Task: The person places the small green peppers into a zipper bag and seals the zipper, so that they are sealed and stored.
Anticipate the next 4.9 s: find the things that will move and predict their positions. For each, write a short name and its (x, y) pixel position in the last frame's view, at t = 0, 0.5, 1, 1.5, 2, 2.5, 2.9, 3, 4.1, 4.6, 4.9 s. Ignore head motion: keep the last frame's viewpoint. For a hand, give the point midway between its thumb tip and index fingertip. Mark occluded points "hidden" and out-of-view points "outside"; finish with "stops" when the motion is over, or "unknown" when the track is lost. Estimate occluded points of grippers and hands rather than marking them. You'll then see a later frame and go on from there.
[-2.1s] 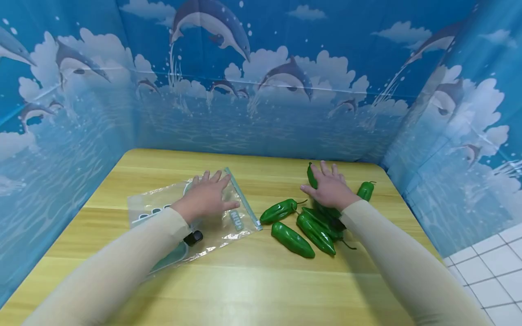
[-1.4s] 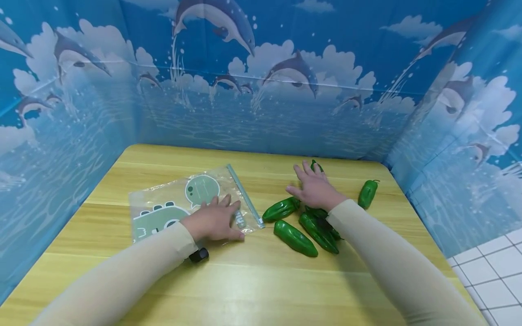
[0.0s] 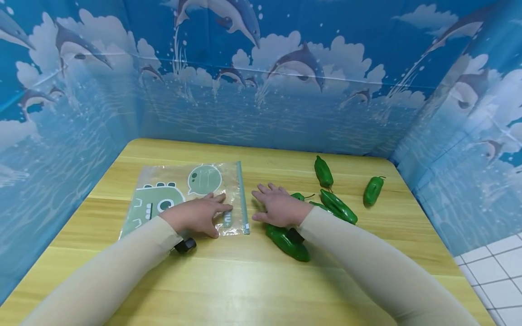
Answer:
left hand: (235, 221) (235, 219) (236, 220) (237, 219) (238, 219) (239, 213) (242, 209) (242, 208) (237, 206) stops
right hand: (260, 204) (251, 201) (251, 206) (248, 209) (246, 208) unknown

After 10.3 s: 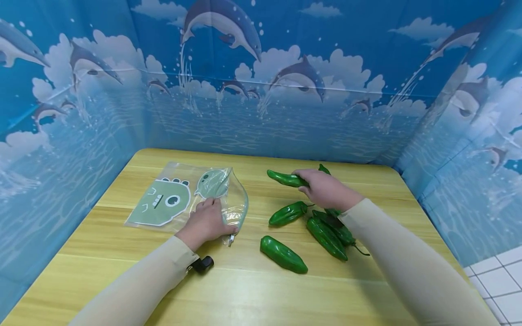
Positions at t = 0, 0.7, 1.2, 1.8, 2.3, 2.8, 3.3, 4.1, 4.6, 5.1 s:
small green pepper: (288, 179) (248, 197) (242, 205) (241, 208) (240, 209) (238, 208) (234, 209) (231, 211) (227, 212) (223, 213)
left hand: (235, 214) (236, 213) (238, 211) (243, 208) (238, 204) (240, 205) stops
right hand: (302, 182) (265, 201) (259, 207) (256, 206) (254, 206) (254, 209) (252, 208) (263, 211) (258, 209) (256, 208)

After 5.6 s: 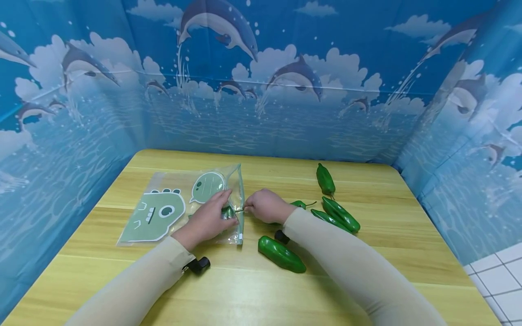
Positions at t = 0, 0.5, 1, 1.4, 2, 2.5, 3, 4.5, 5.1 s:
right hand: (252, 210) (248, 213) (248, 215) (256, 200) (289, 181) (318, 182) (335, 194) (352, 216) (356, 217)

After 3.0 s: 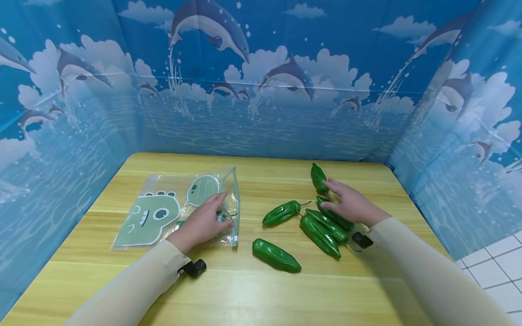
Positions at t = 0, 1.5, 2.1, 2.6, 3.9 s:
small green pepper: (334, 214) (336, 213) (338, 215) (339, 212) (267, 201)
right hand: (329, 193) (345, 214) (350, 215) (350, 211) (280, 200)

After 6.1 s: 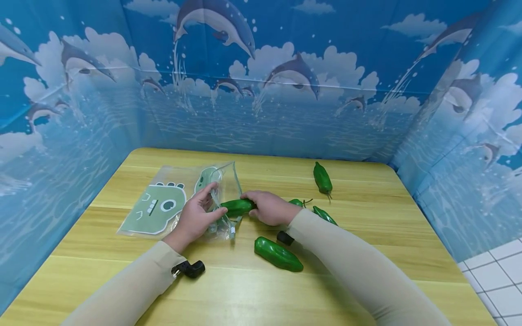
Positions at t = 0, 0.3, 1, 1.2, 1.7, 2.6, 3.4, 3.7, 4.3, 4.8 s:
small green pepper: (236, 207) (234, 208) (228, 206) (227, 205) (224, 205) (221, 204) (216, 205) (215, 205) (212, 204) (209, 205)
right hand: (252, 206) (250, 205) (243, 203) (243, 203) (239, 203) (239, 202) (236, 203) (236, 203) (236, 203) (250, 195)

